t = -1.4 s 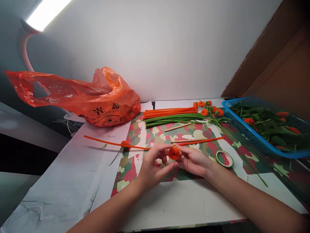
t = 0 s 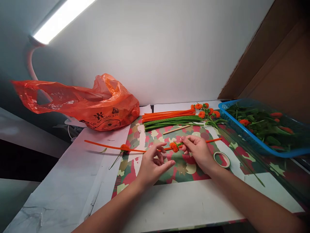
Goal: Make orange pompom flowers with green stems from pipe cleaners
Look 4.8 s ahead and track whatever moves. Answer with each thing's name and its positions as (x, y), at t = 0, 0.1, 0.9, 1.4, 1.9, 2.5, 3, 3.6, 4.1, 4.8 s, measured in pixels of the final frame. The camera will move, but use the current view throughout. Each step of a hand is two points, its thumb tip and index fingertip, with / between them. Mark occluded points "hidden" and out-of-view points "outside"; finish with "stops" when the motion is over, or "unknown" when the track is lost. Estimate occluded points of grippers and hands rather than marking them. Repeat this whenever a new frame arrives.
orange pompom flower with green stem: (175, 147) (182, 149) (177, 161) (178, 160) (177, 161) (179, 164) stops
roll of green floral tape: (221, 160) (221, 160) (221, 160) (221, 160) (221, 160) (199, 177) (194, 178) (206, 171) (205, 174) (200, 180)
left hand: (174, 161)/(167, 145) (171, 158)/(168, 150) (178, 168)/(180, 157) (179, 161)/(177, 162) (176, 156)/(174, 160) (176, 165)/(176, 160) (186, 177)/(182, 179) (172, 169)/(167, 171) (171, 171)/(170, 169) (196, 191)/(189, 190)
right hand: (181, 137)/(182, 144) (180, 139)/(183, 147) (196, 134)/(194, 135) (225, 144)/(222, 146) (221, 167)/(222, 164) (204, 186)/(202, 183) (195, 187)/(196, 189) (202, 173)/(206, 181) (202, 179)/(205, 187) (199, 188)/(200, 194)

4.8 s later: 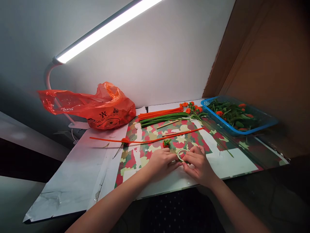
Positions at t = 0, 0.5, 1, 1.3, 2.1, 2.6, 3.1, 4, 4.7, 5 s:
roll of green floral tape: (184, 155) (181, 158) (183, 159) (189, 153) (202, 139) stops
strip of green floral tape: hidden hidden hidden hidden (172, 150) (170, 147) (170, 142) hidden (166, 140) (167, 140)
left hand: (181, 163)/(177, 165) (178, 164)/(174, 170) (180, 163)/(175, 170) (182, 157)/(177, 166) (162, 144)/(173, 142) (160, 144)/(163, 137) (167, 144)/(168, 143) (167, 143)/(168, 146) (166, 144)/(166, 148) (166, 144)/(165, 147)
right hand: (184, 162)/(184, 166) (182, 162)/(184, 168) (184, 162)/(189, 168) (185, 155)/(189, 163) (194, 141)/(194, 136) (170, 145)/(173, 151) (170, 144)/(172, 149) (167, 138)/(167, 144) (167, 140)/(164, 145) (167, 141)/(167, 145)

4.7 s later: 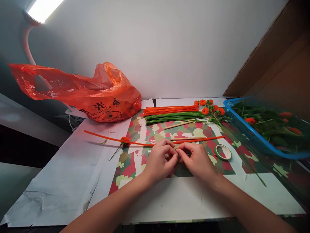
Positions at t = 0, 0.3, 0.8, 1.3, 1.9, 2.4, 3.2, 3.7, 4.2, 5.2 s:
orange pompom flower with green stem: (173, 153) (173, 152) (174, 154) (176, 155) (171, 155) (171, 154) (173, 151) (170, 155) (171, 166) (176, 176)
left hand: (176, 153)/(175, 159) (177, 154)/(175, 158) (177, 156)/(180, 157) (178, 155)/(179, 157) (175, 156)/(171, 160) (177, 157)/(175, 161) (173, 152)/(174, 154) (177, 155)/(175, 158) (176, 156)/(176, 158) (181, 170)/(176, 172)
right hand: (179, 149)/(174, 155) (177, 150)/(177, 155) (177, 149)/(178, 155) (178, 150)/(179, 155) (180, 151)/(177, 157) (181, 153)/(176, 158) (175, 151)/(175, 152) (178, 154)/(175, 153) (179, 158)/(178, 162) (180, 164)/(180, 168)

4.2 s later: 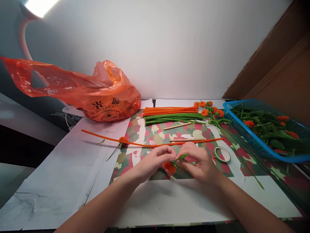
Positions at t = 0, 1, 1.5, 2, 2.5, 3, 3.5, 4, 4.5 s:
orange pompom flower with green stem: (170, 168) (175, 178) (174, 167) (173, 164) (175, 183) (177, 152) (176, 169) (175, 179) (176, 170)
left hand: (176, 158)/(175, 159) (181, 172)/(175, 174) (179, 162)/(177, 166) (181, 159)/(178, 167) (181, 175)/(183, 180) (178, 154)/(179, 159) (184, 165)/(180, 171) (184, 172)/(179, 177) (179, 156)/(176, 161)
right hand: (179, 160)/(177, 164) (180, 166)/(180, 170) (180, 157)/(182, 163) (181, 154)/(181, 161) (180, 163)/(181, 172) (180, 151)/(178, 155) (181, 157)/(179, 161) (183, 165)/(181, 169) (183, 160)/(182, 163)

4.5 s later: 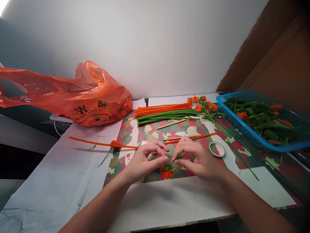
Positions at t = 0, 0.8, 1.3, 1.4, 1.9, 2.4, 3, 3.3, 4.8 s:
orange pompom flower with green stem: (168, 172) (164, 182) (168, 169) (168, 168) (164, 179) (166, 175) (164, 169) (161, 180) (154, 195)
left hand: (170, 157)/(167, 162) (171, 174)/(168, 178) (172, 161)/(169, 163) (171, 160)/(167, 162) (173, 169)/(167, 174) (172, 166)/(171, 173) (171, 161)/(169, 167) (170, 170)/(169, 177) (171, 182)/(165, 194)
right hand: (175, 161)/(174, 164) (172, 165)/(168, 169) (172, 155)/(169, 159) (172, 155)/(169, 159) (173, 160)/(172, 167) (172, 159)/(170, 164) (172, 156)/(169, 159) (172, 163)/(168, 163) (171, 173)/(172, 177)

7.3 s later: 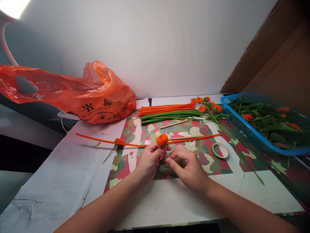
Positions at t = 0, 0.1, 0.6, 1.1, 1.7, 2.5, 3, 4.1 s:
orange pompom flower with green stem: (162, 141) (165, 139) (156, 142) (160, 140) (162, 139) (163, 139) (164, 141) (165, 138)
strip of green floral tape: (165, 160) (168, 165) (166, 163) (166, 163) (164, 167) (167, 156) (166, 158) (167, 159)

